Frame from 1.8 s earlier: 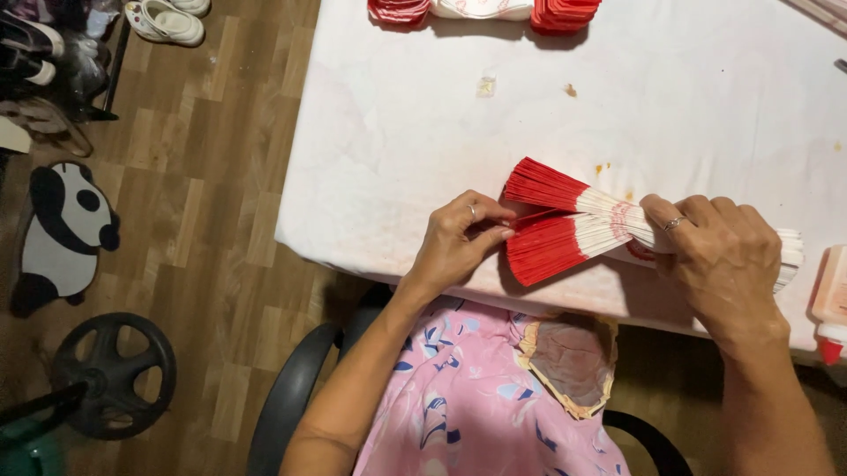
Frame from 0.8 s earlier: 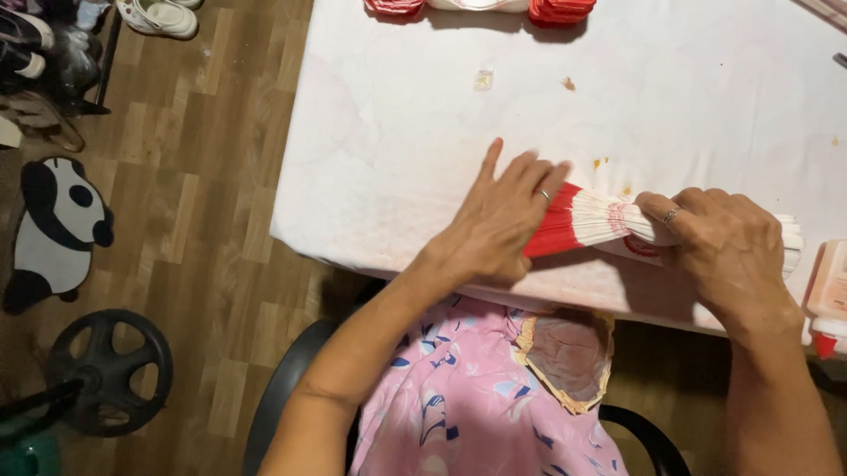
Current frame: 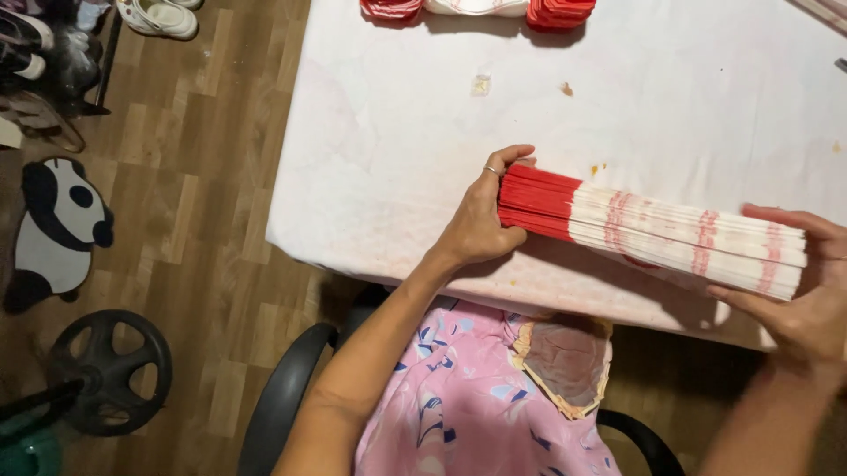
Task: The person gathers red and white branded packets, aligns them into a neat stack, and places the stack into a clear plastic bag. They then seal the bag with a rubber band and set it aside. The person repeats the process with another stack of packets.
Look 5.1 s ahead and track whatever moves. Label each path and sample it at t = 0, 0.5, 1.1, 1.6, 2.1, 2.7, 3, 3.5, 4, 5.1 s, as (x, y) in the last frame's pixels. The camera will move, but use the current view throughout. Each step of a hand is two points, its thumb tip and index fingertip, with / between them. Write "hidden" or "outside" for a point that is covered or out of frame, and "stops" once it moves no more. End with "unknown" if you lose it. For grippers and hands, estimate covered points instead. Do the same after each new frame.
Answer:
stack of red and white paper packets: (648, 233) (662, 227) (670, 228) (665, 217) (654, 229) (655, 228) (693, 186) (677, 162) (702, 224) (656, 218)
left hand: (519, 227)/(529, 152) (523, 226)/(547, 131) (546, 249)/(599, 139) (535, 231)/(592, 134) (524, 218)/(529, 149) (527, 225)/(545, 136) (586, 232)/(570, 149) (652, 215)/(638, 183) (656, 238)/(643, 232) (638, 211)/(622, 178)
right hand: (706, 290)/(759, 216) (675, 283)/(832, 209) (698, 291)/(817, 202) (727, 232)/(758, 207) (752, 250)/(752, 234) (695, 247)/(747, 230) (722, 250)/(773, 219) (739, 335)/(823, 200) (687, 288)/(701, 270) (671, 224)/(697, 204)

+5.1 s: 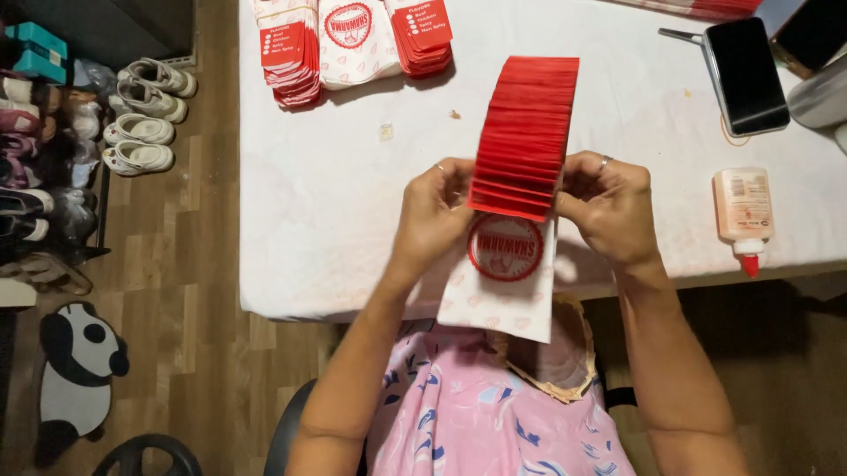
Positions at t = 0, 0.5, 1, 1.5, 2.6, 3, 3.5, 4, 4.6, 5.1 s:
stack of red and white paper packets: (516, 196) (525, 155) (527, 149) (522, 143) (505, 132) (519, 127) (503, 164) (533, 150) (527, 144) (528, 127)
left hand: (502, 195)/(483, 174) (524, 199)/(509, 212) (517, 195)/(498, 182) (517, 185)/(501, 173) (481, 163)/(483, 166) (424, 141)/(427, 143) (467, 163)/(479, 154) (506, 187)/(499, 166) (535, 189)/(481, 99) (536, 183)/(478, 95)
right hand: (528, 197)/(537, 175) (529, 197)/(552, 189) (534, 199)/(545, 184) (531, 191)/(543, 176) (495, 174)/(518, 164) (628, 143)/(616, 127) (531, 163)/(521, 140) (526, 190)/(556, 134) (510, 213)/(532, 140) (518, 183)/(547, 121)

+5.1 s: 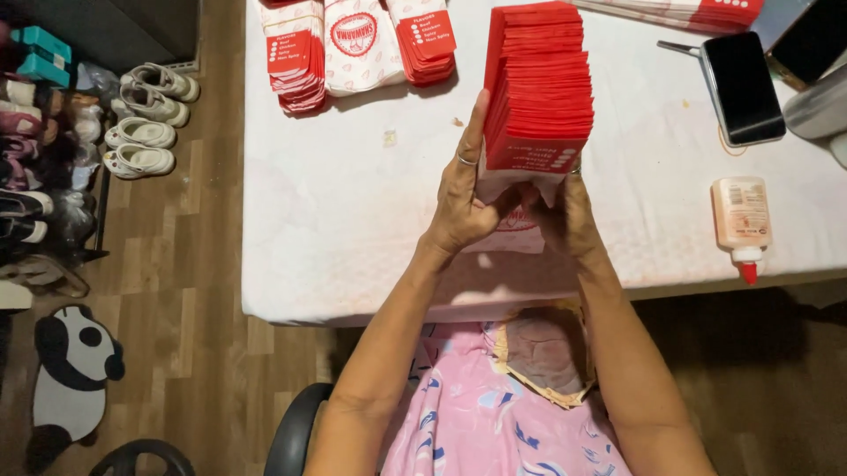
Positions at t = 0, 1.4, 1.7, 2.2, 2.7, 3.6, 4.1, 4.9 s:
stack of red and white paper packets: (532, 132) (519, 197) (491, 190) (523, 228) (556, 226) (544, 224) stops
left hand: (540, 186)/(484, 100) (500, 214)/(497, 203) (489, 220)/(481, 209) (431, 207)/(396, 181) (501, 263)/(513, 186) (468, 253)/(491, 185) (469, 258)/(483, 198) (514, 262)/(506, 188)
right hand: (521, 187)/(550, 127) (523, 202)/(531, 191) (513, 229)/(511, 210) (574, 233)/(553, 219) (590, 219)/(570, 217) (581, 270)/(540, 180) (588, 264)/(544, 180) (561, 289)/(539, 181)

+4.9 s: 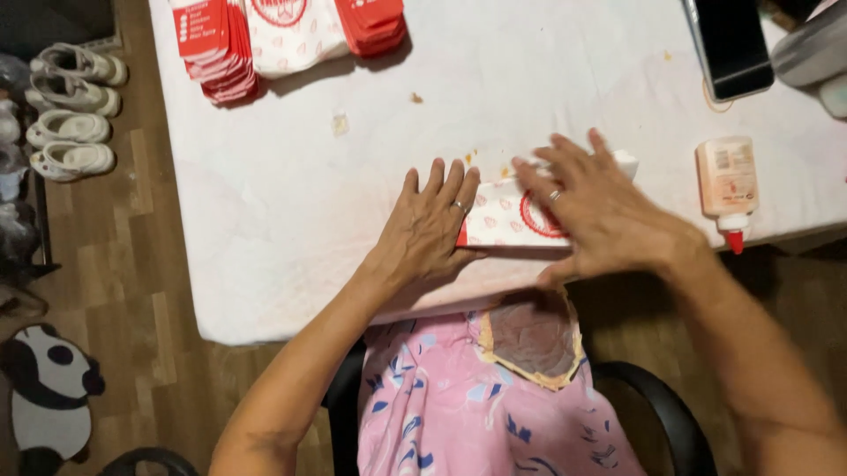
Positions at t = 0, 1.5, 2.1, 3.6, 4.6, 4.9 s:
left hand: (489, 251)/(474, 171) (516, 228)/(525, 172) (483, 230)/(485, 173) (335, 195)/(337, 193) outside outside
right hand: (540, 281)/(508, 163) (547, 239)/(562, 155) (527, 226)/(521, 168) (687, 51)/(687, 33) outside outside

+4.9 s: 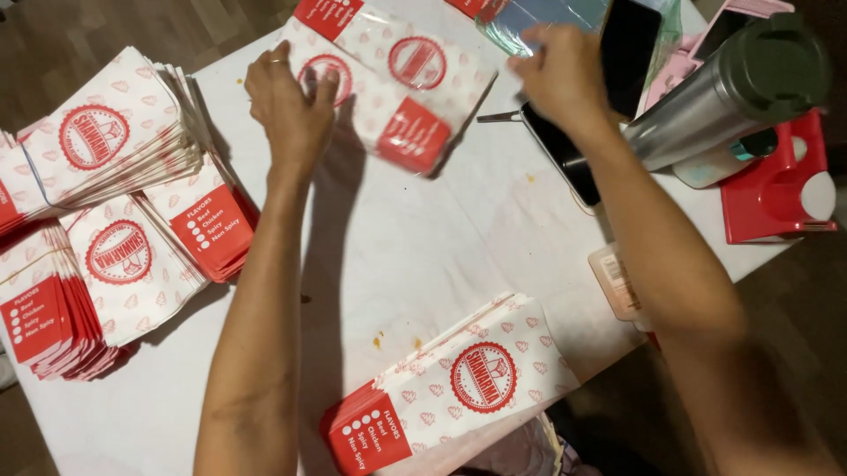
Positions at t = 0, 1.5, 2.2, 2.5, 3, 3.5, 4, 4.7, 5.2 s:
plastic-wrapped bundle of packets: (386, 79) (278, 85) stops
green plastic bag of clear sleeves: (556, 24) (360, 152) (376, 129) (375, 119) (373, 123) (375, 116) (373, 114) (372, 123) (364, 124)
left hand: (334, 75)/(291, 46) (331, 149)/(334, 141) (327, 160)/(270, 142) (390, 184)/(387, 183) (390, 152)/(385, 158) (409, 202)/(385, 114) (402, 168)/(363, 105) (419, 167)/(373, 104) (397, 153)/(361, 91)
right hand: (510, 66)/(517, 46) (497, 149)/(495, 134) (466, 157)/(492, 129) (470, 181)/(477, 184) (436, 189)/(428, 190) (398, 141)/(389, 146) (401, 152)/(383, 150) (405, 138)/(393, 135) (400, 154)/(397, 146)

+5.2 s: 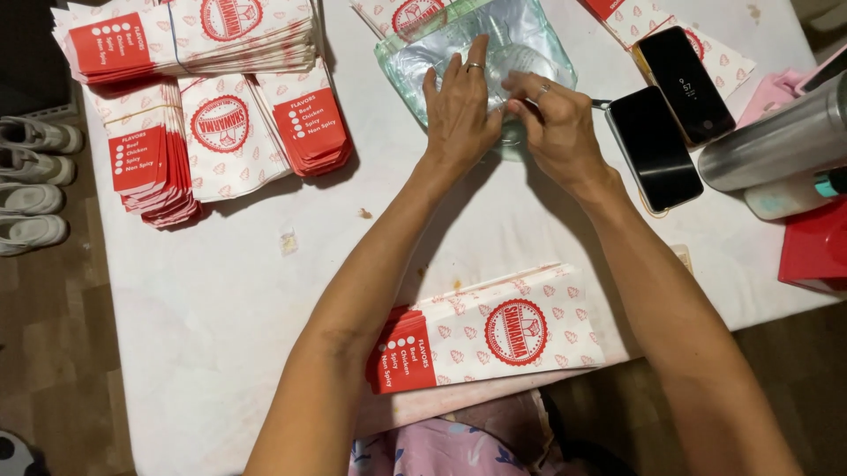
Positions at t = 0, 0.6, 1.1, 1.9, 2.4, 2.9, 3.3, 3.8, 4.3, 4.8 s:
stack of red and white paper packets: (483, 335) (483, 335) (483, 335) (483, 335) (483, 335) (483, 335) (473, 337) (475, 331) (475, 345) (485, 301)
green plastic bag of clear sleeves: (476, 69) (475, 75) (484, 157) stops
clear plastic sleeve: (513, 90) (718, 165) (695, 199) (406, 314) (327, 300) (322, 355) (228, 308) (251, 306) (270, 291) (326, 304)
left hand: (491, 110)/(483, 38) (542, 127)/(523, 44) (477, 189)/(487, 203) (226, 286)/(225, 289) (408, 354)/(399, 344) (225, 366)/(205, 360) (195, 378)/(204, 356) (259, 374)/(259, 345) (298, 355)/(257, 323) (481, 410)/(373, 297)
right hand: (508, 101)/(509, 92) outside/(797, 185) unknown

